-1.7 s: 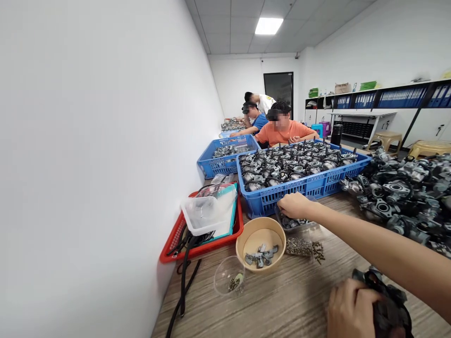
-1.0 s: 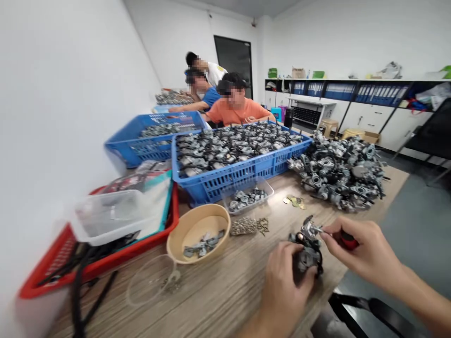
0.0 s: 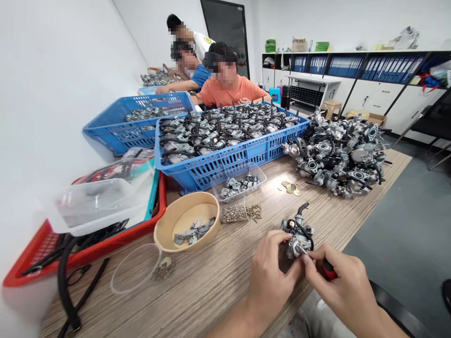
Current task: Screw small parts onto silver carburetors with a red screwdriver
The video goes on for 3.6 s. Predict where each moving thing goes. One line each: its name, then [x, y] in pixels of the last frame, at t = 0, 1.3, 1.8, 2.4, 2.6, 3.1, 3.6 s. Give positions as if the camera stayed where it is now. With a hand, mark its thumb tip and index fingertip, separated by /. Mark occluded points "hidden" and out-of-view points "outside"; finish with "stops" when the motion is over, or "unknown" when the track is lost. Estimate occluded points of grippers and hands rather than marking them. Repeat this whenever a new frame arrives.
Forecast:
red-handled screwdriver: [326, 268] [362, 194] [333, 184] [367, 189] [377, 202] [362, 213] [360, 214]
right hand: [307, 253]/[311, 270] [364, 193]/[385, 187] [332, 181]/[341, 175] [371, 185]/[401, 177] [382, 200]/[417, 187] [365, 207]/[393, 196] [367, 211]/[398, 200]

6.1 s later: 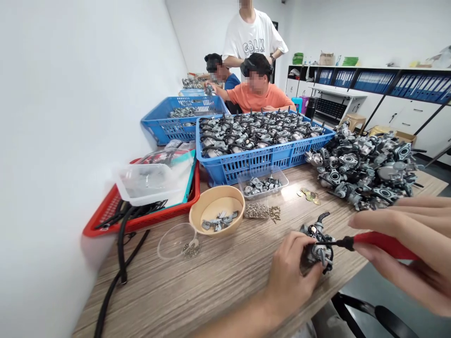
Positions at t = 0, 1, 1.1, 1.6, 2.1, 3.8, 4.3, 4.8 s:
right hand: [360, 247]/[368, 238] [362, 240]/[350, 226] [364, 239]/[349, 226] [367, 237]/[355, 229] [364, 238]/[353, 233] [365, 229]/[357, 223] unknown

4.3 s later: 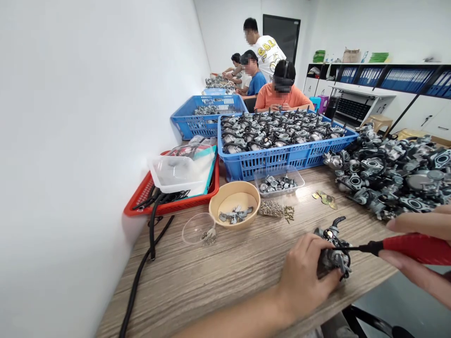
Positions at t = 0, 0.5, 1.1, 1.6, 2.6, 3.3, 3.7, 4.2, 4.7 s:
red-handled screwdriver: hidden hidden [325, 196] [356, 196] outside outside [450, 279] [448, 278] [443, 276]
left hand: [336, 271]/[335, 250] [338, 271]/[335, 250] [337, 272]/[333, 250] [335, 272]/[333, 249] [335, 268]/[335, 250] [331, 272]/[337, 250] [332, 264]/[336, 249] stops

